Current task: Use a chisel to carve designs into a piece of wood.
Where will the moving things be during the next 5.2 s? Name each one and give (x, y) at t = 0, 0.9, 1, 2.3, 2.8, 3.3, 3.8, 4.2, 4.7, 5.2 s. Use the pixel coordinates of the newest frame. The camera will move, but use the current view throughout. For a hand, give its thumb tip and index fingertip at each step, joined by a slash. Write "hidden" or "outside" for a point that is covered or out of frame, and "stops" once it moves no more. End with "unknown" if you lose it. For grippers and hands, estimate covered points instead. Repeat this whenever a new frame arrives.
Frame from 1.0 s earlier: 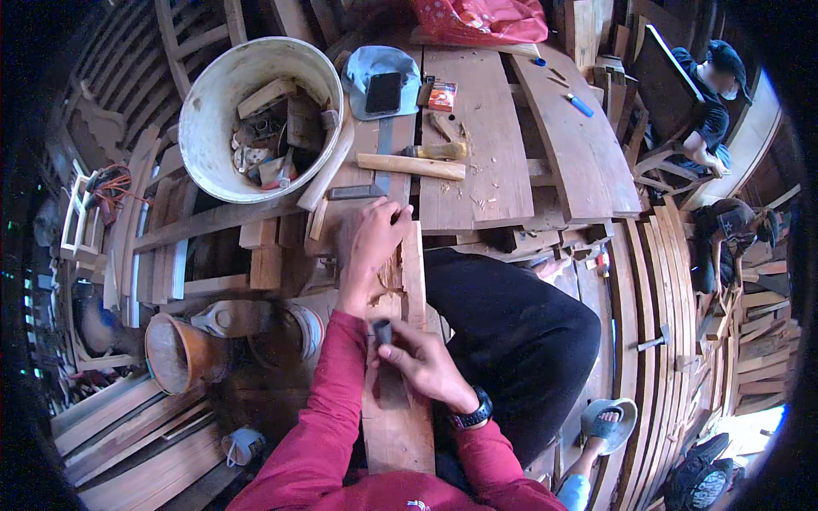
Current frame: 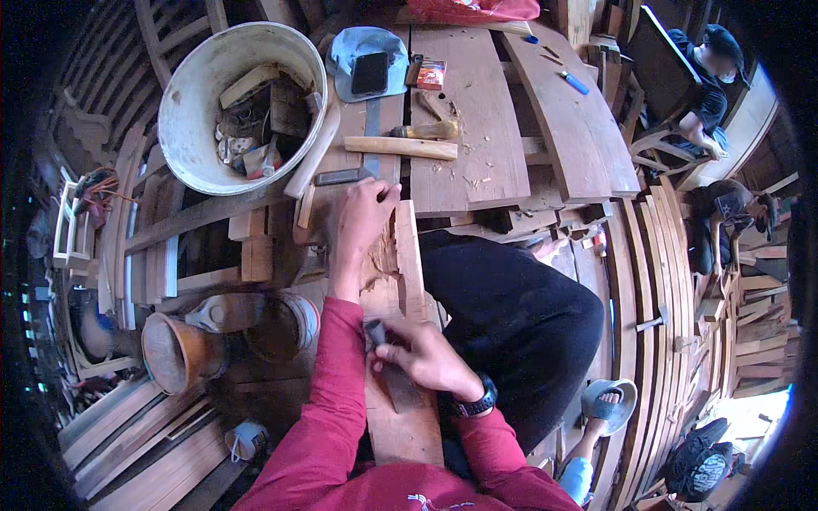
dark metal chisel: (377, 340) (369, 345) (372, 339) (383, 322) (381, 319) (366, 333) (364, 344) (367, 333) (363, 345) (378, 324)
right hand: (378, 346)/(374, 325) (373, 353)/(371, 329) (370, 357)/(367, 333) (382, 337)/(380, 310) (381, 332)/(381, 310) (369, 348)/(365, 316) (369, 362)/(362, 323) (373, 354)/(367, 316) (369, 365)/(363, 325) (382, 338)/(386, 304)

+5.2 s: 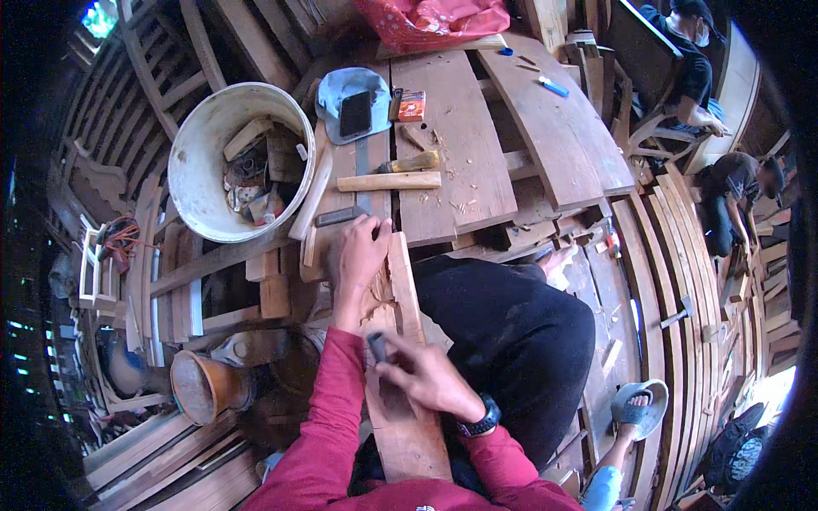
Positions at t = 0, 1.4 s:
right hand: (384, 362)/(387, 331) (384, 372)/(388, 347)

